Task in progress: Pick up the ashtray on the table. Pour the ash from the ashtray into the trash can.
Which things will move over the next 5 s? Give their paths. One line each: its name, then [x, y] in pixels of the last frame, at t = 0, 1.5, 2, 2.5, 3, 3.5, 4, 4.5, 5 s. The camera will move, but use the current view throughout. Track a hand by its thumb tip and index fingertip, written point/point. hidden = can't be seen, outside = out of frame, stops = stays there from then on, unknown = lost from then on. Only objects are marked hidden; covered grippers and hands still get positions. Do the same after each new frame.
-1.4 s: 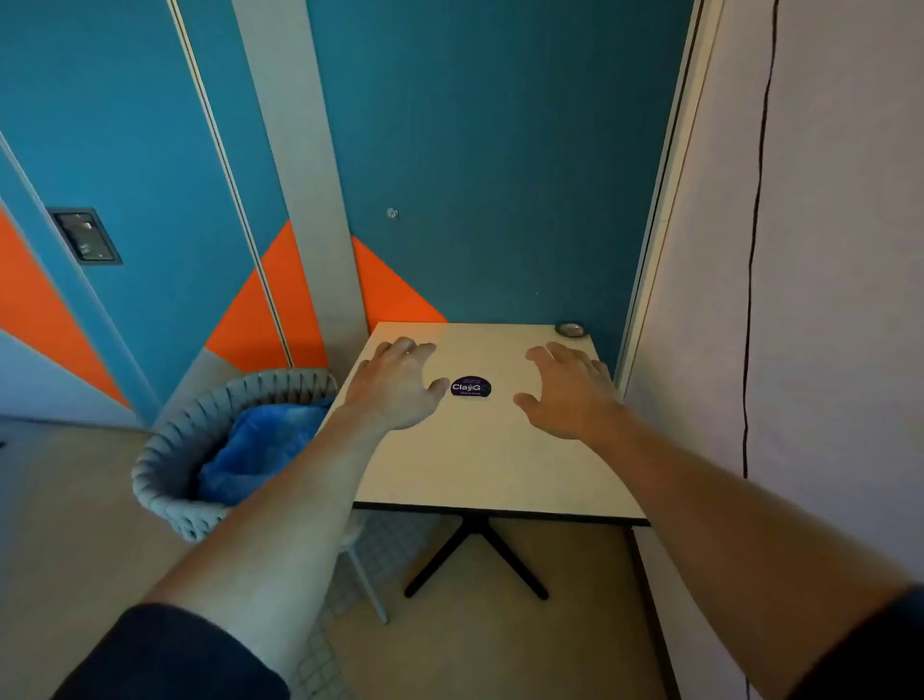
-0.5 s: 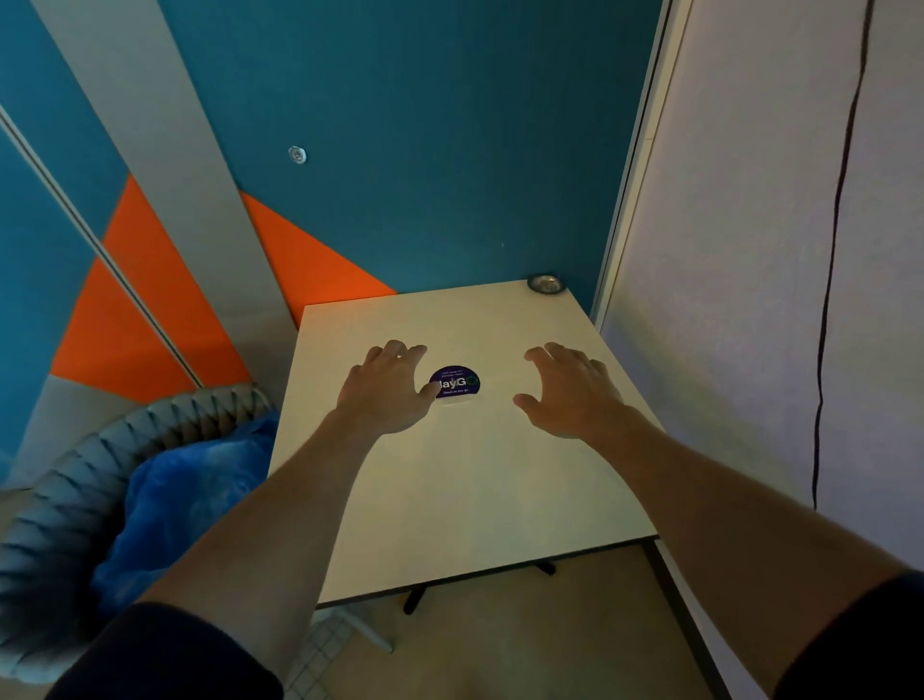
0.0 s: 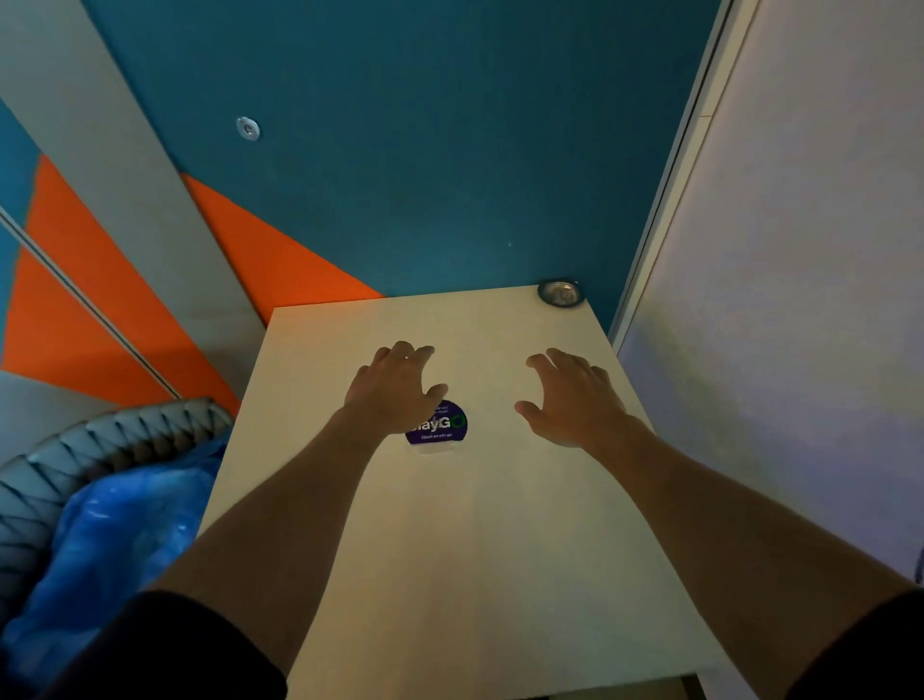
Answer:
round metal ashtray: [560, 293] [560, 293] [560, 298] [559, 298] [562, 293] [550, 293] [509, 294] [422, 320] [281, 391]
left hand: [442, 384]/[427, 345] [531, 339]/[527, 307] [535, 339]/[536, 304] [534, 341]/[536, 305] [534, 330]/[523, 306] [519, 292]/[517, 295] [483, 299]/[488, 294] [392, 326]/[397, 321] [245, 404]/[249, 398]
right hand: [515, 402]/[529, 360] [550, 314]/[562, 300] [574, 291]/[584, 304] [574, 299]/[578, 304] [581, 297]/[582, 298] [574, 297]/[572, 293] [536, 296]/[532, 290] [454, 317]/[448, 314] [317, 378]/[311, 376]

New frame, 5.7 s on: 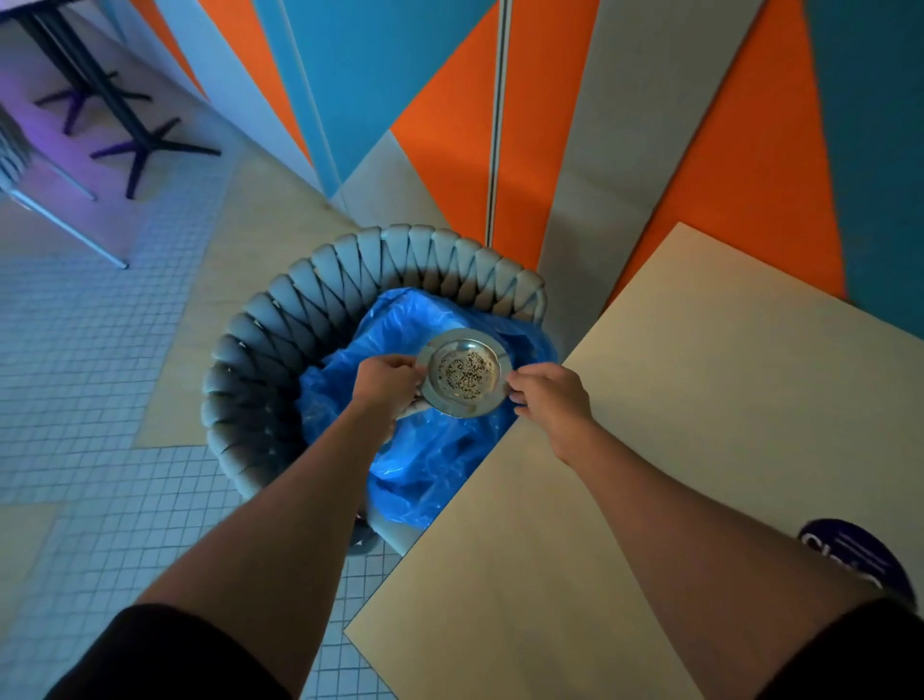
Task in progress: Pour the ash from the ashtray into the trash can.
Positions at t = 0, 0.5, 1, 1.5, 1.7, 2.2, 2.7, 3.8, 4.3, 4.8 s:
round metal ashtray: [463, 372] [418, 379] [401, 378] [389, 357] [389, 357] [393, 355] [398, 358] [398, 355] [400, 363] [408, 367]
left hand: [420, 371]/[429, 370] [382, 381]/[388, 378] [369, 383]/[374, 380] [365, 363]/[362, 360] [366, 362]/[366, 358] [371, 363]/[375, 358] [383, 366]/[385, 365] [385, 367]/[387, 370] [388, 374]/[389, 378] [394, 376]/[396, 377]
right hand: [509, 373]/[513, 373] [460, 427]/[472, 432] [466, 429]/[483, 442] stops

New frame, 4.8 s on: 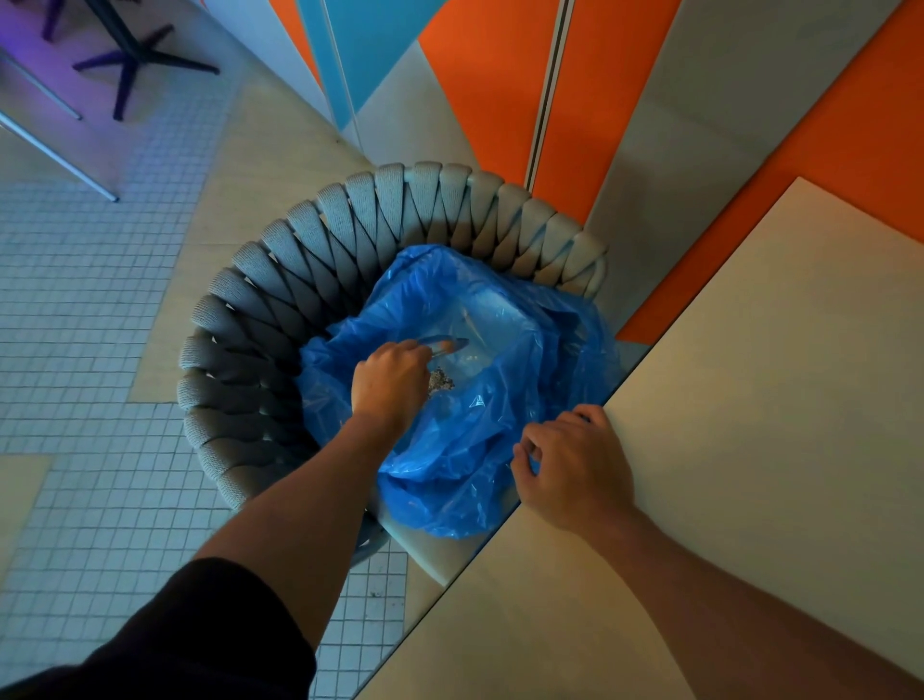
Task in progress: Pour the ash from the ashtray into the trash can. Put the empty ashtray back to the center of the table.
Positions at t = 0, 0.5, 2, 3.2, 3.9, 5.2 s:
round metal ashtray: [437, 351] [417, 344] [433, 354] [416, 357] [439, 371] [706, 616]
left hand: [419, 361]/[421, 362] [398, 350]/[404, 348] [407, 370]/[415, 375] [393, 360]/[399, 357] [405, 374]/[404, 367] [638, 606]/[659, 598]
right hand: [517, 442]/[534, 462] [519, 442]/[536, 461] [517, 441]/[536, 461] [519, 441]/[535, 461] [517, 438]/[531, 450] [785, 676]/[767, 650]

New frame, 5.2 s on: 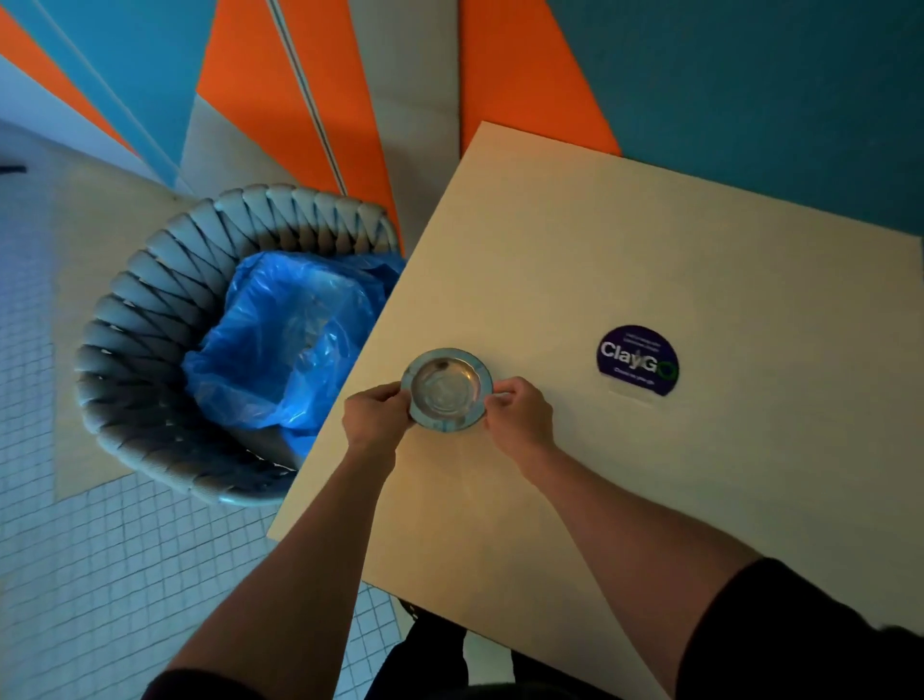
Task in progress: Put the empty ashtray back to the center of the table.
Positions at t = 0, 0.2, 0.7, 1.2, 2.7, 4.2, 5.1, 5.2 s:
round metal ashtray: [448, 390] [492, 409] [578, 462] [617, 482] [617, 485] [640, 377] [646, 358] [647, 358]
left hand: [411, 401]/[416, 389] [454, 418]/[458, 408] [535, 457]/[546, 449] [577, 470]/[578, 463] [577, 468]/[569, 471] [601, 369]/[609, 364] [605, 340]/[607, 340] [603, 344]/[609, 344]
right hand: [493, 401]/[490, 396] [538, 425]/[535, 418] [622, 491]/[619, 482] [659, 514]/[657, 509] [672, 508]/[660, 517] [673, 393]/[667, 400] [682, 379]/[671, 392] [682, 379]/[678, 387]

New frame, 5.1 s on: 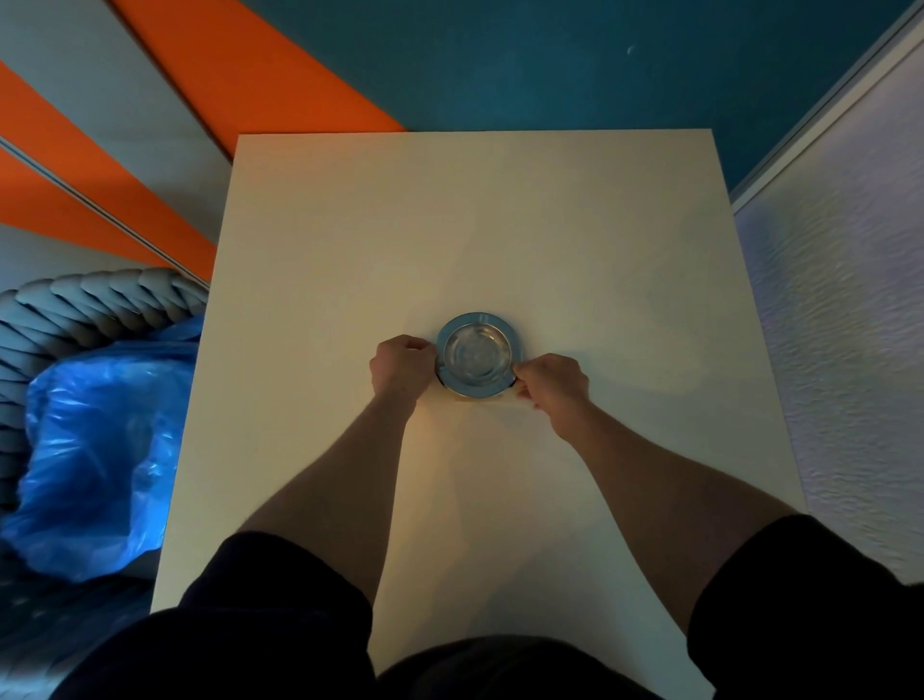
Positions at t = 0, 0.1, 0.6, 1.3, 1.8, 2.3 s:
left hand: [431, 352]/[435, 350] [431, 357]/[437, 354] [430, 368]/[437, 367] [434, 361]/[437, 356] [412, 365]/[403, 334] [423, 368]/[402, 328]
right hand: [517, 364]/[511, 381] [517, 364]/[514, 377] [523, 366]/[515, 376] [521, 361]/[513, 367] [534, 360]/[536, 342] [537, 384]/[540, 339]

